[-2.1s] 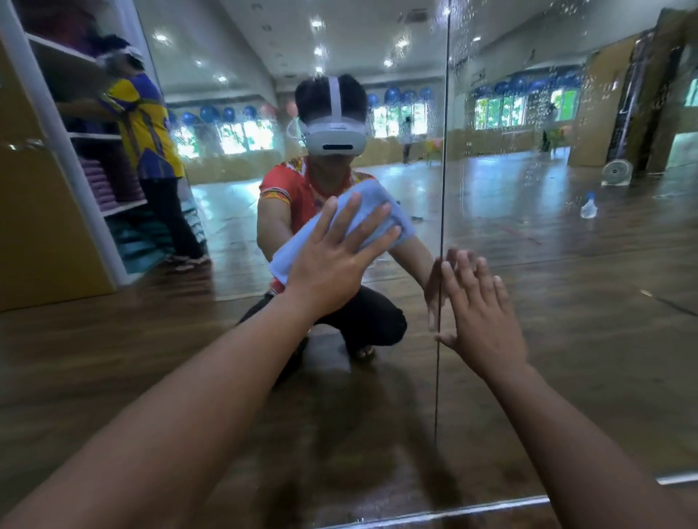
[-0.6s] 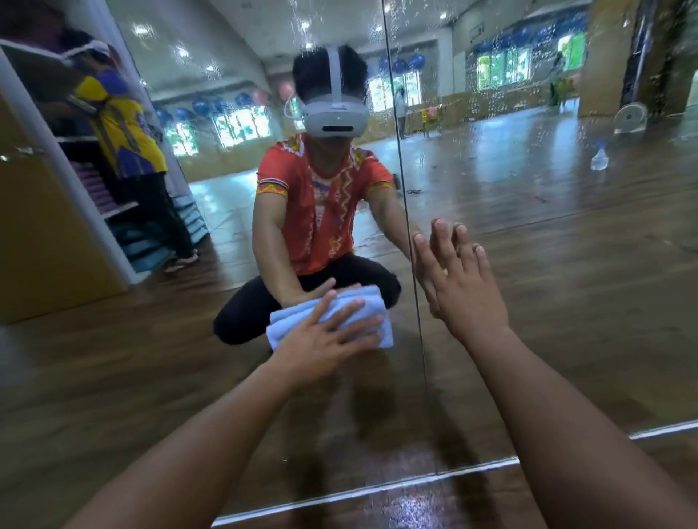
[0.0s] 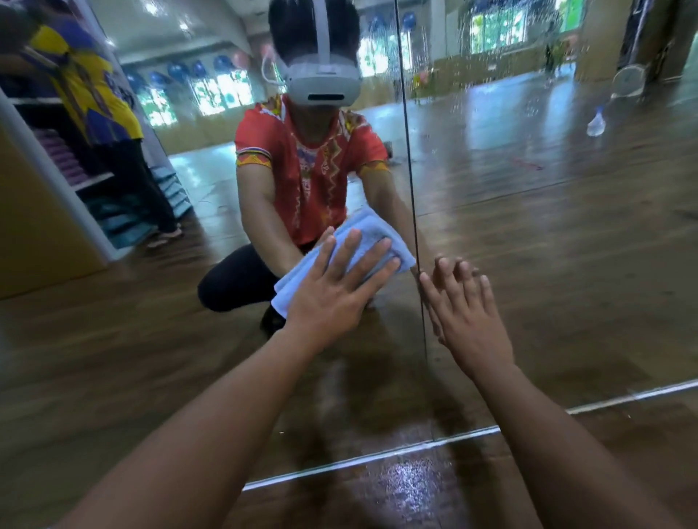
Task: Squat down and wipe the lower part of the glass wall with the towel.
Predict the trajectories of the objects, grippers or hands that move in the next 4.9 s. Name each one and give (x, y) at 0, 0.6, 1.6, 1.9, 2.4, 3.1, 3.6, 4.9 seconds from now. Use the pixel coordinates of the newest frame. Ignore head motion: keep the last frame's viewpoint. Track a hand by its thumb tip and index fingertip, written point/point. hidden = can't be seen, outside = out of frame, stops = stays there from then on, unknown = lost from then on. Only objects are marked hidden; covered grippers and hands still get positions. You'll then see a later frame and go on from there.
light blue towel: (342, 265) (368, 376) (378, 376) (386, 407) (389, 435) (289, 394) (259, 299) (181, 334)
left hand: (358, 272)/(390, 250) (371, 393)/(405, 382) (388, 383)/(416, 370) (400, 423)/(423, 408) (409, 458)/(430, 443) (293, 407)/(323, 385) (268, 310)/(279, 276) (192, 358)/(175, 318)
right hand: (447, 315)/(432, 269) (447, 318)/(431, 270) (462, 377)/(448, 328) (456, 360)/(448, 328) (459, 364)/(448, 328) (423, 390)/(406, 334) (372, 370)/(356, 306) (320, 358)/(287, 297)

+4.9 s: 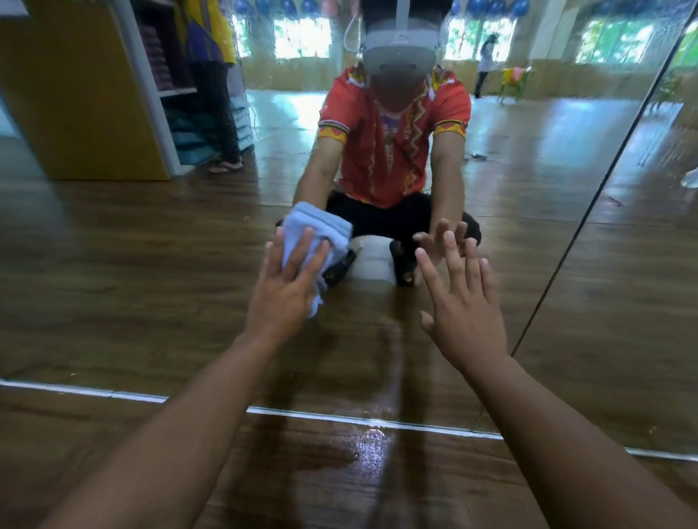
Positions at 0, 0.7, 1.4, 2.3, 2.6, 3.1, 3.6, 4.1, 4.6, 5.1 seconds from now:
light blue towel: (310, 253) (244, 314) (241, 350) (292, 333) (254, 344) (250, 403) (265, 404) (286, 405) (321, 409) (387, 414)
left hand: (307, 279)/(315, 235) (240, 307)/(197, 296) (224, 339)/(198, 345) (275, 325)/(251, 330) (235, 337)/(209, 343) (241, 386)/(223, 399) (267, 400)/(236, 396) (289, 393)/(255, 397) (305, 395)/(297, 409) (391, 408)/(362, 419)
right hand: (425, 317)/(424, 248) (424, 327)/(412, 262) (419, 308)/(383, 268) (415, 307)/(380, 267) (365, 318)/(325, 292) (369, 318)/(325, 299) (365, 318)/(323, 298) (410, 331)/(372, 309) (481, 348)/(444, 319) (474, 351)/(444, 320)

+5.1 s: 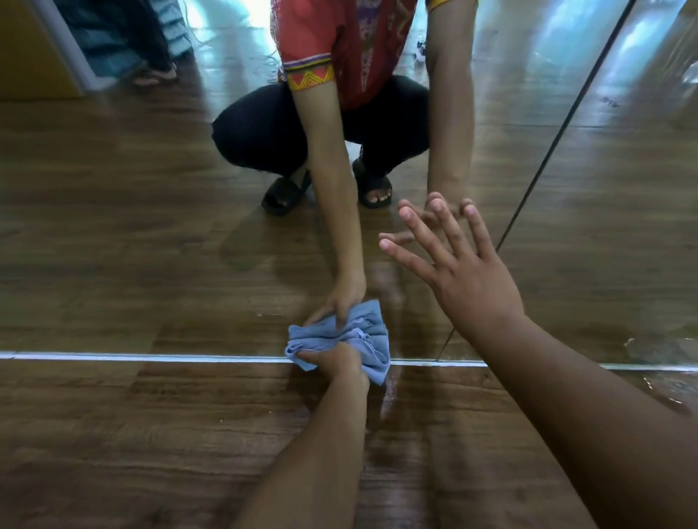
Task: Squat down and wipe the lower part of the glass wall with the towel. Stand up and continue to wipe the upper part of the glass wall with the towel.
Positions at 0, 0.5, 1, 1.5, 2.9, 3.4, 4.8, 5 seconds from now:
light blue towel: (339, 351) (272, 287) (133, 71) outside hidden hidden hidden hidden
left hand: (343, 345)/(312, 359) (264, 270)/(216, 275) (158, 97)/(24, 13) outside unknown
right hand: (432, 274)/(388, 235) (420, 280)/(391, 229) (392, 239)/(378, 139) (352, 120)/outside unknown

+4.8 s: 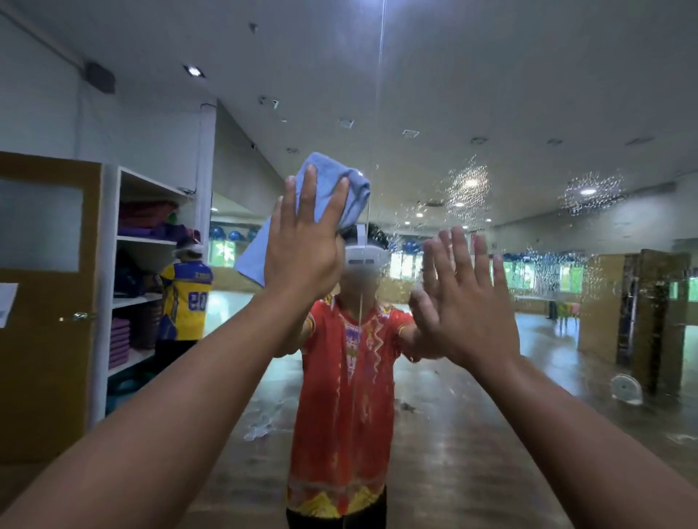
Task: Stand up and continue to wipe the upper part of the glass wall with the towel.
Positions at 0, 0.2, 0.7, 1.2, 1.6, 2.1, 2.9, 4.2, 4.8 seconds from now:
light blue towel: (305, 216) (345, 191) (412, 172) (410, 188) (406, 202) (400, 262) (398, 267) (463, 155) (440, 201)
left hand: (333, 234)/(338, 182) (374, 203)/(376, 149) (440, 170)/(432, 121) (425, 172)/(416, 125) (422, 189)/(404, 144) (416, 251)/(409, 204) (402, 257)/(417, 211) (476, 154)/(491, 102) (454, 199)/(467, 155)
right hand: (424, 288)/(443, 237) (460, 253)/(482, 204) (512, 232)/(531, 174) (533, 239)/(546, 178) (532, 239)/(546, 178) (524, 239)/(542, 179) (528, 242)/(540, 179) (520, 242)/(538, 179) (516, 243)/(537, 181)

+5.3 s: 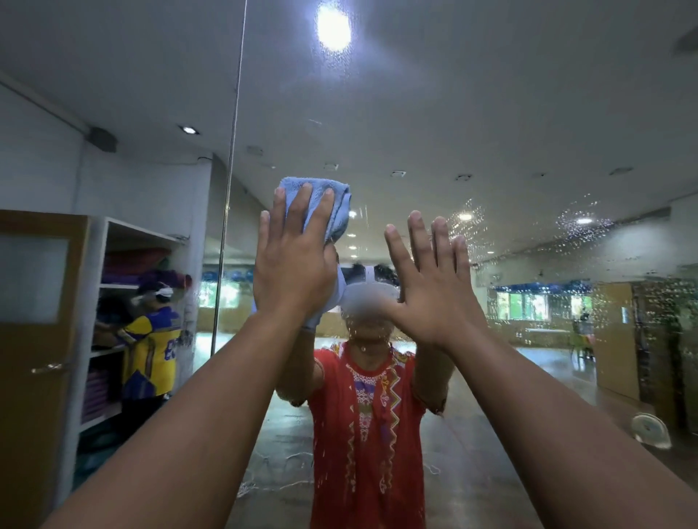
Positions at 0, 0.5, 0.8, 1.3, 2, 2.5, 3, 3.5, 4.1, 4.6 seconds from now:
light blue towel: (309, 242) (310, 251) (304, 265) (299, 285) (409, 239) (319, 281) (436, 293) (330, 243) (361, 357) (396, 239)
left hand: (321, 242)/(322, 191) (320, 247)/(316, 198) (317, 262)/(313, 213) (313, 282)/(309, 231) (427, 241)/(428, 188) (331, 266)/(318, 222) (447, 312)/(459, 259) (344, 232)/(337, 186) (374, 359)/(375, 304) (412, 238)/(399, 185)
right hand: (376, 287)/(394, 222) (375, 286)/(395, 222) (377, 288)/(396, 221) (459, 335)/(484, 240) (485, 368)/(497, 248) (482, 370)/(498, 250) (483, 367)/(499, 246) (481, 368)/(496, 248) (481, 368)/(501, 250) (483, 364)/(500, 253)

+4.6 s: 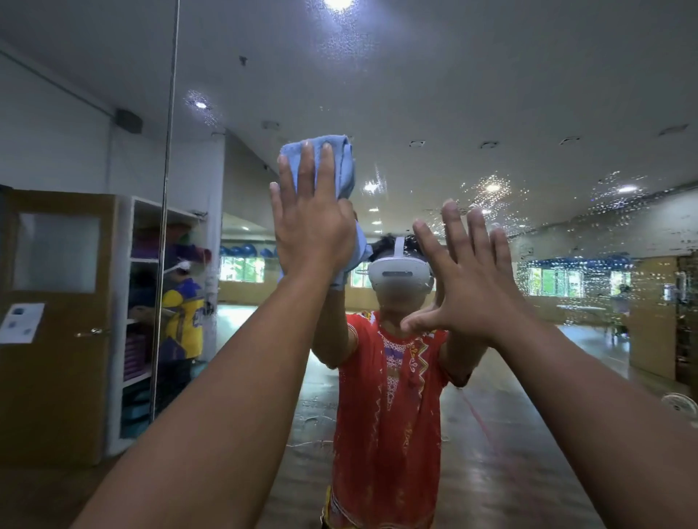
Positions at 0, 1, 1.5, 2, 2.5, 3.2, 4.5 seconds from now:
light blue towel: (321, 204) (310, 233) (343, 367) (413, 182) (408, 311) (412, 313) (428, 210)
left hand: (333, 202)/(323, 149) (323, 231)/(309, 180) (367, 371)/(364, 315) (434, 179)/(431, 126) (427, 311)/(438, 260) (433, 308)/(430, 253) (449, 196)/(439, 144)
right hand: (397, 325)/(423, 216) (459, 334)/(497, 215) (462, 335)/(496, 216) (464, 333)/(500, 217) (463, 335)/(498, 217) (461, 332)/(500, 215) (586, 323)/(612, 201)

